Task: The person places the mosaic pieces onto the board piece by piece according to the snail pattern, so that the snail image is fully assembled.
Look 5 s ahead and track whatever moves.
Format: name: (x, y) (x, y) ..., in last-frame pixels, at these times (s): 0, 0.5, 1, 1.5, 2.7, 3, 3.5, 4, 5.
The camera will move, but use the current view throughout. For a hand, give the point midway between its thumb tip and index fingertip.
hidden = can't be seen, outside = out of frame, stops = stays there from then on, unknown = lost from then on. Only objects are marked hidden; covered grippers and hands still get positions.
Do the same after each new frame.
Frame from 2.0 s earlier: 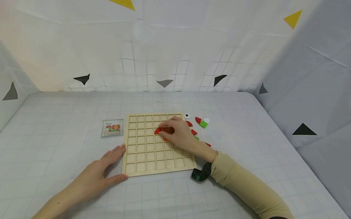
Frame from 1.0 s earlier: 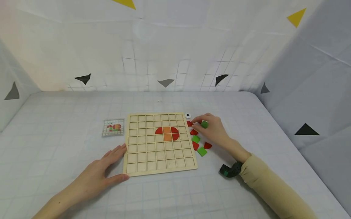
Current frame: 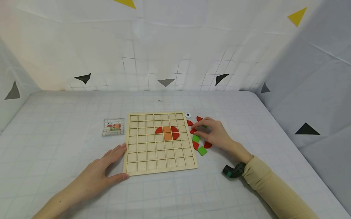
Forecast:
red quarter-circle mosaic piece: (193, 131) (193, 131) (181, 129) (163, 136) (159, 137) stops
right hand: (197, 131) (198, 130) (186, 129) (168, 135) (164, 137) (164, 137) (165, 136) (190, 125) (194, 127)

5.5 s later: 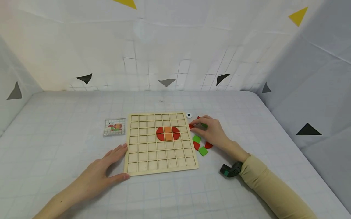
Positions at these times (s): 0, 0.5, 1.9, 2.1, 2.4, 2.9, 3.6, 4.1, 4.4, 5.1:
red quarter-circle mosaic piece: (191, 127) (188, 127) (178, 143) stops
right hand: (195, 128) (192, 129) (181, 145) (181, 145) (181, 145) (186, 141) (203, 139) (203, 138) stops

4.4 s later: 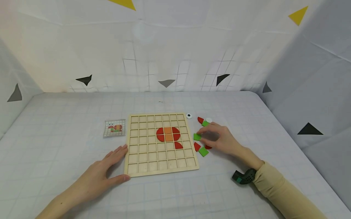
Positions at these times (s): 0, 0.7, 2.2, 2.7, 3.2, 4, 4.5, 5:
green square mosaic piece: (197, 137) (198, 134) (171, 145) stops
right hand: (203, 138) (203, 136) (176, 146) (176, 147) (176, 147) (178, 145) (207, 123) (210, 124)

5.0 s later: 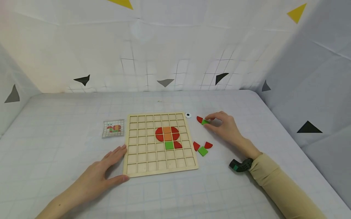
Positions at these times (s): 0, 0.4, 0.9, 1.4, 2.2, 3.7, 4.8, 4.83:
green square mosaic piece: (205, 122) (205, 122) (205, 122) (205, 122) (199, 121) (161, 145) stops
right hand: (209, 123) (210, 122) (209, 123) (210, 123) (204, 123) (165, 146) stops

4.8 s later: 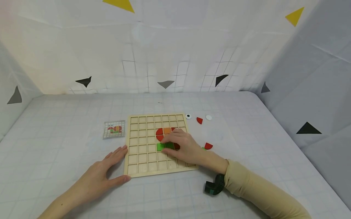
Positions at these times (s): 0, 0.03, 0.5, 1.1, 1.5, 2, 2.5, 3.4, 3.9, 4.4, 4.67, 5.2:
red quarter-circle mosaic piece: (197, 147) (197, 147) (197, 147) (197, 147) (197, 147) (197, 147) (196, 146) (195, 137) (196, 135) (191, 132) (179, 137) (157, 146)
right hand: (165, 149) (166, 149) (185, 138) (209, 126) (209, 129) (205, 135) (201, 147) (201, 140) (202, 136) (197, 133) (185, 138) (163, 146)

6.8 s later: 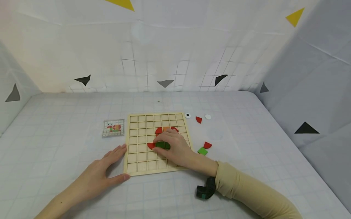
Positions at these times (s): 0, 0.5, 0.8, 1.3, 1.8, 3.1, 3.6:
green square mosaic piece: (202, 151) (202, 151) (202, 151) (202, 151) (203, 140) (204, 135) (188, 133)
right hand: (157, 148) (165, 143) (189, 140) (204, 147) (206, 142) (208, 136) (192, 134)

